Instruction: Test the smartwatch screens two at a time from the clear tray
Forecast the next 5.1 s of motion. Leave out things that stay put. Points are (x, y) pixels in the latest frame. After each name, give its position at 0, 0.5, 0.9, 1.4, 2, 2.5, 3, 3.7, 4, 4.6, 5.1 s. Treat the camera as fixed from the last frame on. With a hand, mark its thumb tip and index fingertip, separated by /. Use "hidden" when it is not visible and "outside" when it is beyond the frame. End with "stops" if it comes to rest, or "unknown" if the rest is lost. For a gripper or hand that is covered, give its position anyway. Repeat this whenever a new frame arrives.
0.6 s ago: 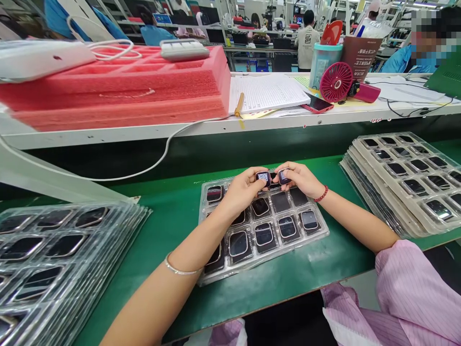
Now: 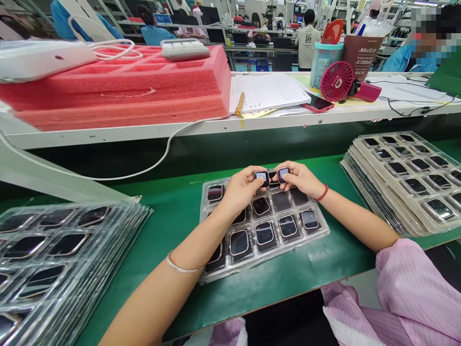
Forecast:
left hand: (269, 178)/(267, 172) (270, 179)/(269, 173) (269, 178)/(268, 171) (268, 173)/(268, 172) (263, 188)/(269, 172) (267, 186)/(270, 173) (266, 187)/(268, 171) (268, 182)/(266, 172) (266, 176)/(267, 172) (269, 182)/(269, 170) (268, 180)/(270, 173)

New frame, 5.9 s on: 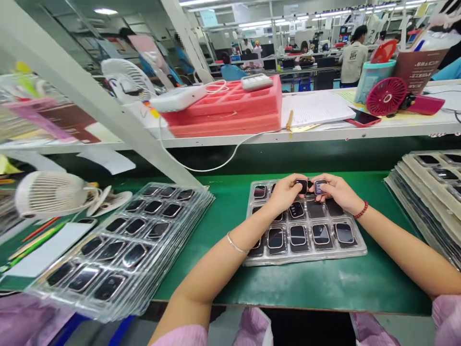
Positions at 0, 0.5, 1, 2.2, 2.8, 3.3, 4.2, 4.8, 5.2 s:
left hand: (304, 188)/(309, 183) (304, 192)/(305, 178) (305, 190)/(303, 177) (297, 195)/(306, 177) (305, 191)/(305, 177) (305, 193)/(305, 177) (305, 182)/(307, 181) (306, 193)/(308, 180) (308, 189)/(308, 183)

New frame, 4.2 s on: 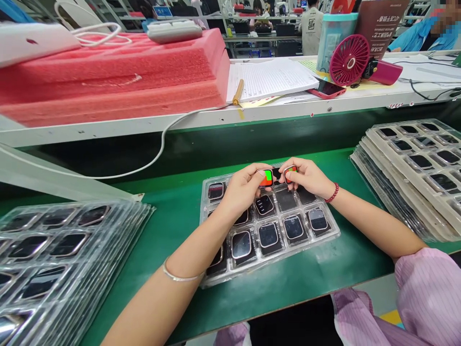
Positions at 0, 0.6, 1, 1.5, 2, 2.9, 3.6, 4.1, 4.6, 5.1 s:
pink-cased smartwatch: (265, 178) (266, 176) (266, 176) (265, 177) (265, 174) (263, 173) (261, 174) (262, 172) (251, 159) (267, 171)
pink-cased smartwatch: (290, 175) (288, 172) (290, 173) (291, 173) (289, 171) (287, 170) (285, 171) (285, 170) (295, 153) (289, 168)
left hand: (270, 171)/(273, 169) (273, 183)/(274, 168) (275, 179)/(275, 170) (275, 182)/(274, 169) (273, 183)/(273, 167) (267, 185)/(271, 165) (271, 181)/(269, 167) (272, 183)/(266, 160) (239, 153)/(266, 162) (275, 184)/(271, 163)
right hand: (282, 176)/(280, 172) (284, 182)/(278, 170) (283, 179)/(280, 172) (285, 167)/(280, 169) (285, 177)/(279, 167) (287, 179)/(277, 163) (287, 179)/(274, 162) (286, 182)/(275, 160) (302, 146)/(281, 160) (284, 180)/(279, 163)

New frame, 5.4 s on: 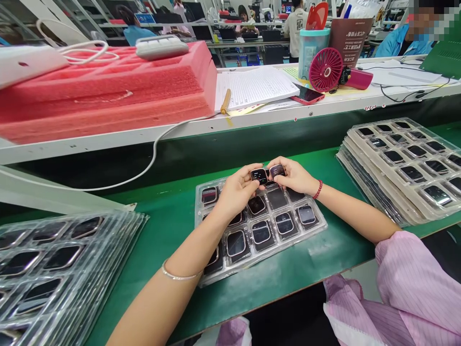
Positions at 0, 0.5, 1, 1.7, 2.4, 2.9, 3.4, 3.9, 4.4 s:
pink-cased smartwatch: (259, 176) (258, 176) (258, 177) (257, 176) (257, 177) (257, 177) (263, 212) (230, 160) (250, 170)
pink-cased smartwatch: (277, 171) (276, 171) (276, 172) (276, 173) (276, 173) (279, 173) (279, 172) (270, 193) (275, 288)
left hand: (264, 184)/(263, 166) (264, 183)/(264, 169) (261, 185)/(263, 170) (263, 184)/(263, 170) (260, 186)/(263, 170) (261, 186)/(263, 170) (247, 222)/(285, 199) (235, 188)/(248, 153) (257, 177)/(256, 160)
right hand: (274, 182)/(268, 169) (273, 181)/(269, 170) (274, 181)/(269, 170) (275, 182)/(268, 170) (275, 178)/(267, 170) (274, 181)/(270, 173) (276, 180)/(270, 169) (277, 187)/(257, 183) unknown

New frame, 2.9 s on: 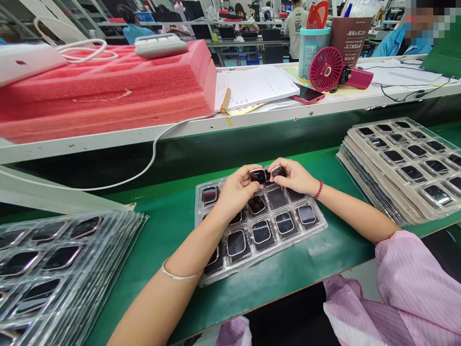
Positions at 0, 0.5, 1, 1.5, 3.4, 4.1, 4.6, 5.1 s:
pink-cased smartwatch: (257, 177) (263, 212) (228, 158) (250, 169) hidden (223, 183) (221, 178) (229, 191)
pink-cased smartwatch: (279, 173) (279, 172) (271, 194) (277, 288) (286, 170) (273, 173) (274, 166) (270, 181)
left hand: (261, 185)/(263, 170) (248, 222)/(286, 199) (235, 188)/(249, 153) (258, 177)/(256, 160) unknown
right hand: (274, 181)/(270, 173) (276, 180)/(270, 169) (278, 187)/(258, 183) unknown

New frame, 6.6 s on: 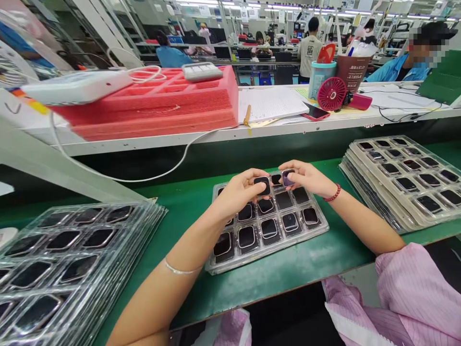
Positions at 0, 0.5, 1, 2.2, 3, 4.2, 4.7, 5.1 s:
pink-cased smartwatch: (261, 186) (271, 193) (279, 199) stops
pink-cased smartwatch: (288, 178) (288, 187) (289, 204) (289, 204) hidden hidden hidden hidden
smartwatch with dark screen: (222, 244) (222, 244) (222, 244) (248, 180) (248, 183) (248, 190) (249, 191) (246, 185)
smartwatch with dark screen: (246, 236) (246, 236) (246, 236) (265, 175) (267, 181) (270, 185) (268, 187) (270, 179)
left hand: (270, 184)/(270, 177) (262, 195)/(265, 183) (219, 250)/(221, 239) (246, 174)/(249, 166) (252, 190)/(251, 175) (254, 188)/(255, 183) (254, 190)/(257, 183) (252, 190)/(253, 180)
right hand: (286, 178)/(279, 171) (302, 226)/(275, 217) (264, 291)/(239, 309) (266, 174)/(260, 167) (267, 184)/(260, 173) (264, 188)/(260, 183) (261, 190)/(259, 185) (265, 186)/(263, 179)

